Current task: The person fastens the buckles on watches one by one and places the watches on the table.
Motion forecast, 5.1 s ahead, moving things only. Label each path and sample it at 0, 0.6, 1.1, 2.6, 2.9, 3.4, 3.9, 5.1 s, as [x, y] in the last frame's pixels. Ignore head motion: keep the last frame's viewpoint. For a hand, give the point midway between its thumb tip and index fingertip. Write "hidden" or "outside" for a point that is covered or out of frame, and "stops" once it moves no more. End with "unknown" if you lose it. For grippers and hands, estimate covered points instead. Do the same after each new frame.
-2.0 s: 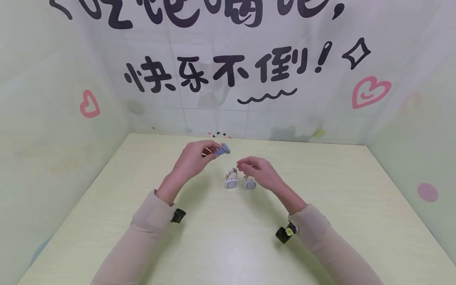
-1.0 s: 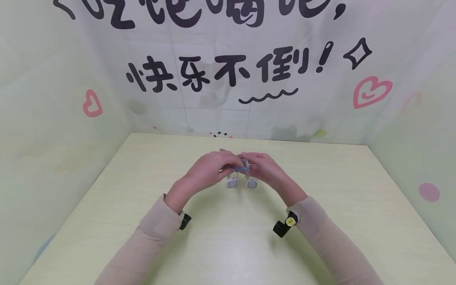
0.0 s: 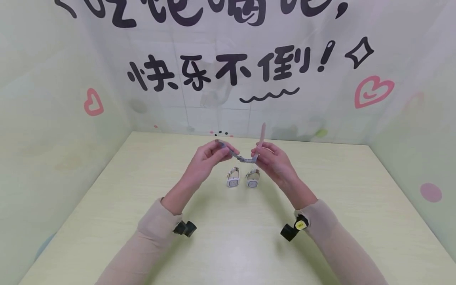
blue-gray strap watch: [247, 160] [241, 160] [241, 160] [236, 163] stops
left hand: [225, 149] [217, 144] [220, 139] [231, 151] [233, 155] [235, 160] [235, 161] [234, 166]
right hand: [251, 146] [251, 143] [247, 146] [236, 153] [232, 155] [233, 160] [236, 161] [240, 157]

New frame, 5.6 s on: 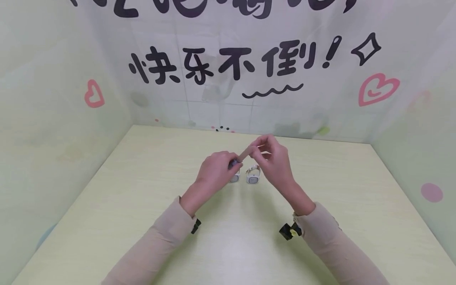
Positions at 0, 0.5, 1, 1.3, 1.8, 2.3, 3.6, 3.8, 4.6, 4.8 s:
left hand: [234, 165] [236, 162] [234, 156] [234, 156] [233, 156] [235, 159] stops
right hand: [246, 147] [238, 156] [241, 154] [241, 155] [238, 156] [241, 154] [238, 158] [239, 159] [237, 162] [236, 162]

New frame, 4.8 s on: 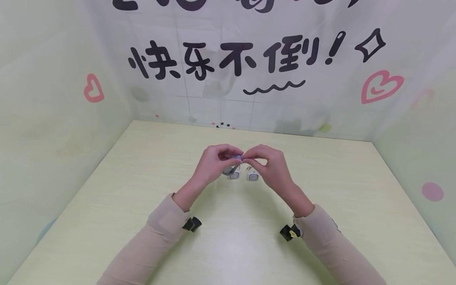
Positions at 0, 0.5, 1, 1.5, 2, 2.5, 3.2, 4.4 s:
blue-gray strap watch: [234, 164] [237, 163] [242, 160] [241, 161] stops
left hand: [236, 157] [235, 153] [235, 156] [235, 157] [227, 158] [226, 157] [229, 162] [229, 158]

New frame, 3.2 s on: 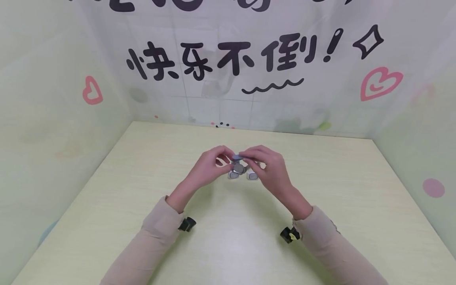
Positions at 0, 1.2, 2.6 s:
blue-gray strap watch: [239, 164] [238, 164] [222, 164]
left hand: [228, 162] [228, 157] [211, 160]
right hand: [236, 158] [241, 154] [250, 152]

